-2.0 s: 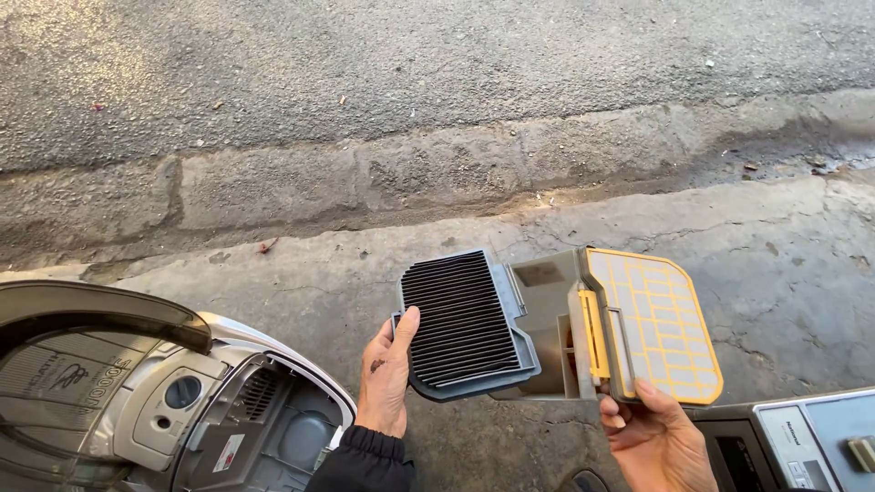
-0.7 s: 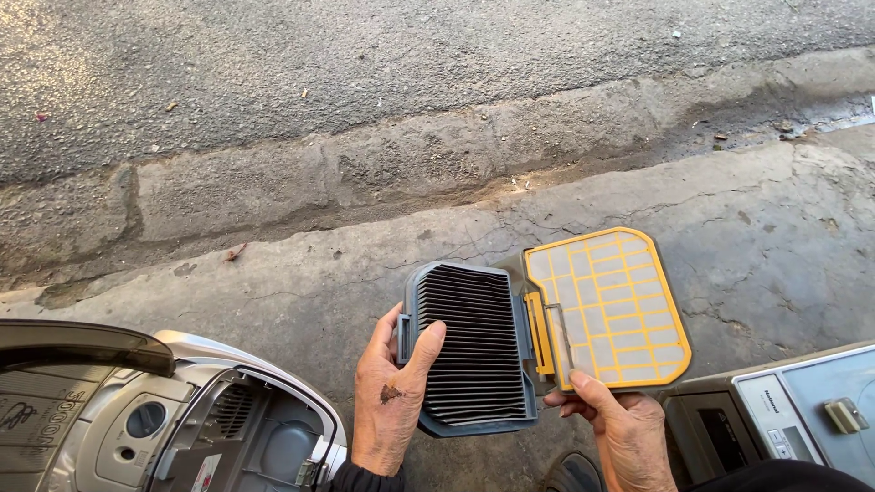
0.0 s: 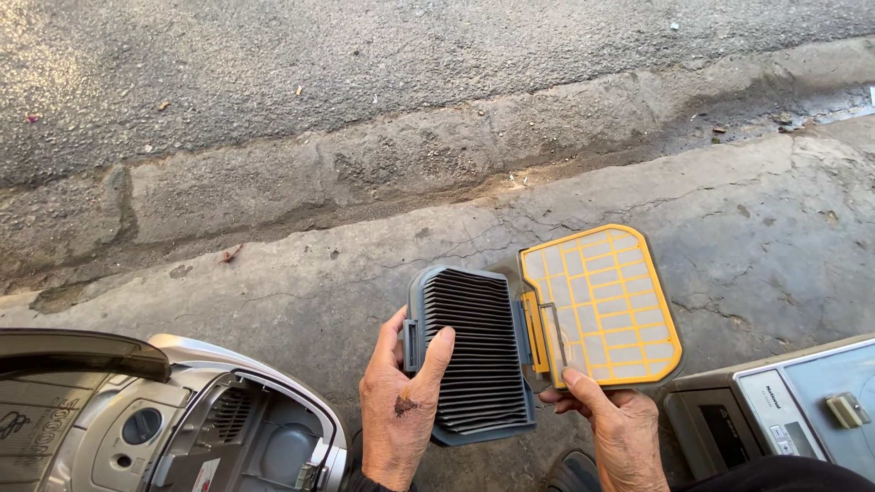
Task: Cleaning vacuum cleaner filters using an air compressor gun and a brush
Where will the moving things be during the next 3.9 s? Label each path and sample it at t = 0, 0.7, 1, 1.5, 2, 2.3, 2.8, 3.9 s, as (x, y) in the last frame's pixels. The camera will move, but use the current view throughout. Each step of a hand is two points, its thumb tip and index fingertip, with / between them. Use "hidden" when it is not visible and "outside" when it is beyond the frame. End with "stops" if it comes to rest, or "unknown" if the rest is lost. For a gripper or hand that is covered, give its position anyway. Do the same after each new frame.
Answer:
grey-framed black pleated filter: (472, 354) (472, 356) (470, 357) (457, 354) (452, 358) (454, 357) (447, 356) (437, 346)
dust container with yellow mesh lid: (596, 309) (591, 311) (583, 312) (545, 317) (529, 323) (530, 323) (526, 322) (522, 324)
left hand: (446, 334)/(419, 306) (453, 337)/(423, 311) (450, 336)/(420, 310) (434, 330)/(409, 314) (434, 335)/(411, 329) (434, 329)/(413, 333) (423, 331)/(427, 336) (415, 329)/(414, 342)
right hand: (567, 371)/(562, 366) (561, 372)/(555, 374) (556, 374)/(549, 380) (527, 368)/(522, 364) (514, 371)/(508, 372) stops

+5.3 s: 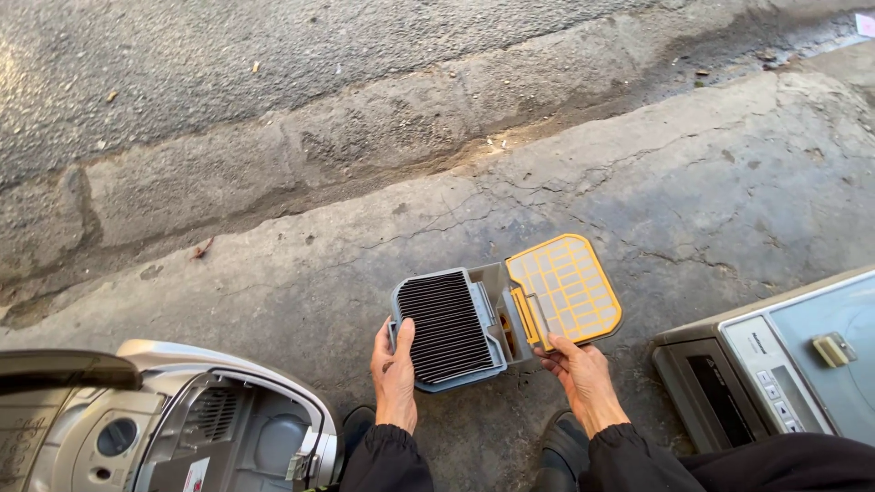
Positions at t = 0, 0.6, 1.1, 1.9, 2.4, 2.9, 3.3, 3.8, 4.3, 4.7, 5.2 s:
grey-framed black pleated filter: (446, 328) (510, 295) (474, 333) (469, 329) (448, 327) (436, 331) (415, 322) (401, 312) (416, 315) (408, 319) (409, 321)
dust container with yellow mesh lid: (550, 295) (548, 313) (555, 306) (554, 304) (552, 301) (528, 296) (517, 276) (543, 263) (534, 271) (514, 277) (517, 276)
left hand: (407, 324)/(391, 317) (484, 325)/(505, 280) (429, 363)/(458, 348) (453, 354)/(442, 340) (425, 343)/(403, 347) (398, 336)/(375, 343) (383, 333)/(402, 321) (381, 319)/(399, 310) (373, 317)/(398, 302) (375, 321)/(376, 301) (401, 317)/(413, 303)
right hand: (552, 335)/(550, 333) (569, 336)/(561, 341) (567, 338)/(560, 342) (560, 341)/(555, 344) (554, 341)/(551, 339) (534, 331)/(525, 329) (523, 324)/(520, 325) (540, 324)/(535, 316) (532, 335)/(527, 320) (509, 343)/(504, 329) (484, 364)/(487, 352)

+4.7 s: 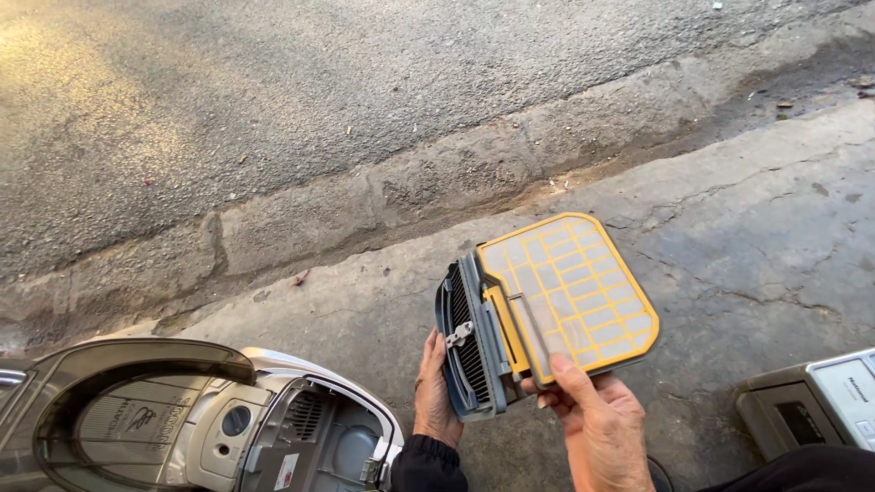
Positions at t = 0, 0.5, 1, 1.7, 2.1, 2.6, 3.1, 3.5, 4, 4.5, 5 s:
grey-framed black pleated filter: (468, 338) (469, 340) (483, 326) (457, 332) (440, 325) (425, 320) (398, 308) (404, 311) (372, 325) (323, 276) (259, 241)
dust container with yellow mesh lid: (562, 299) (563, 297) (582, 293) (580, 303) (587, 302) (574, 312) (566, 315) (563, 316) (481, 355) (478, 368) (503, 358)
left hand: (439, 336)/(440, 322) (462, 335)/(473, 325) (433, 331)/(431, 318) (403, 343)/(396, 334) (389, 341)/(382, 332) (372, 346)/(366, 340) (358, 359)/(354, 353) (364, 357)/(363, 351) (358, 363)/(355, 357) (320, 318)/(325, 307) (248, 265)/(274, 243)
right hand: (557, 359)/(554, 348) (532, 374)/(536, 365) (596, 347)/(586, 335) (589, 346)/(589, 339) (601, 345)/(598, 335) (606, 346)/(602, 332) (616, 347)/(614, 333) (612, 347)/(607, 329) (526, 408)/(511, 371) (524, 419)/(507, 383) (549, 407)/(539, 370)

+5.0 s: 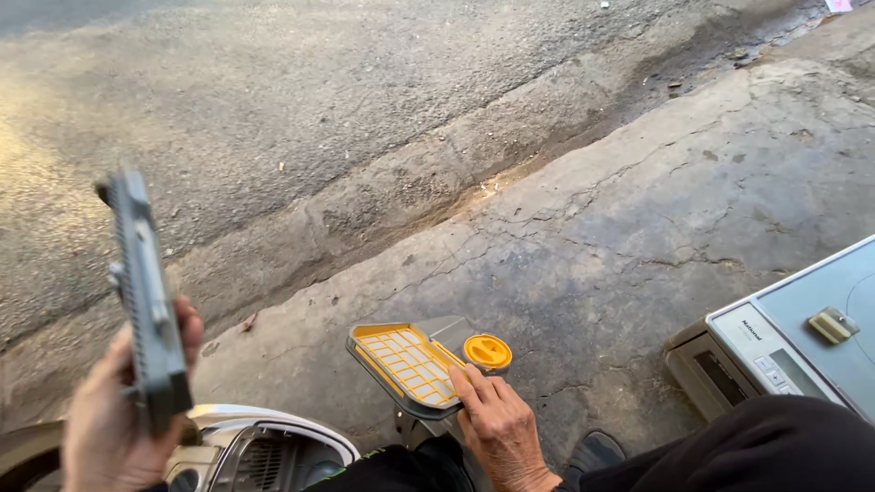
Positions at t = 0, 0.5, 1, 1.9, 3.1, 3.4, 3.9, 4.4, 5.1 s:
grey-framed black pleated filter: (146, 301) (315, 327) (332, 353) (366, 352) (432, 314) (441, 303) (428, 188) (453, 192) (530, 289)
dust container with yellow mesh lid: (421, 365) (433, 299) (446, 304) (452, 305) (480, 287) (495, 287) (476, 304) (498, 310) (424, 316)
left hand: (136, 327)/(166, 299) (312, 336)/(327, 326) (320, 355)/(358, 346) (359, 356)/(374, 349) (386, 312)/(386, 310) (396, 299)/(396, 296) (413, 212)/(411, 177) (432, 208)/(432, 179) (525, 250)/(576, 223)
right hand: (470, 402)/(453, 369) (469, 329)/(459, 307) (485, 336)/(463, 311) (482, 341)/(475, 315) (487, 342)/(480, 327) (500, 343)/(496, 320) (515, 340)/(509, 314) (528, 360)/(527, 327) (562, 256)/(550, 241)

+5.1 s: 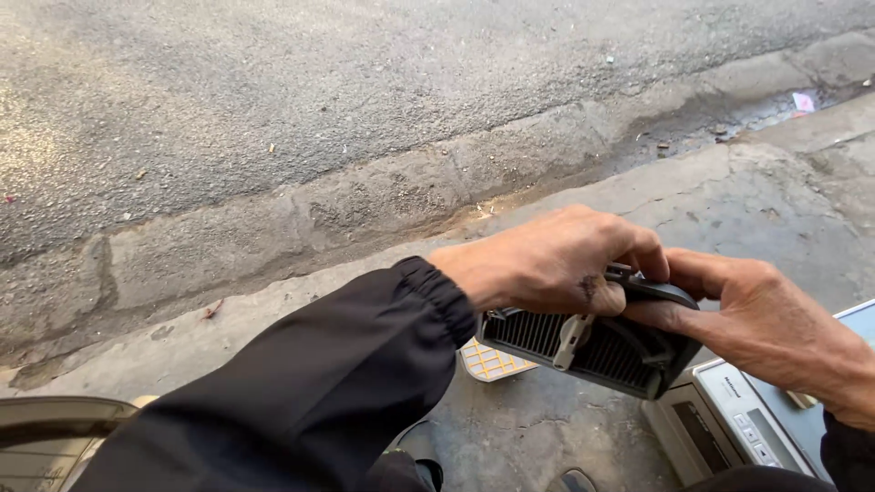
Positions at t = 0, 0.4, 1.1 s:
grey-framed black pleated filter: (595, 339) (637, 290) (579, 318)
dust container with yellow mesh lid: (492, 361) (492, 361) (484, 329)
left hand: (605, 299)/(661, 280) (565, 263)/(575, 224) (462, 343)/(437, 323)
right hand: (634, 310)/(615, 291) (685, 295)/(693, 281) (604, 331)/(606, 322)

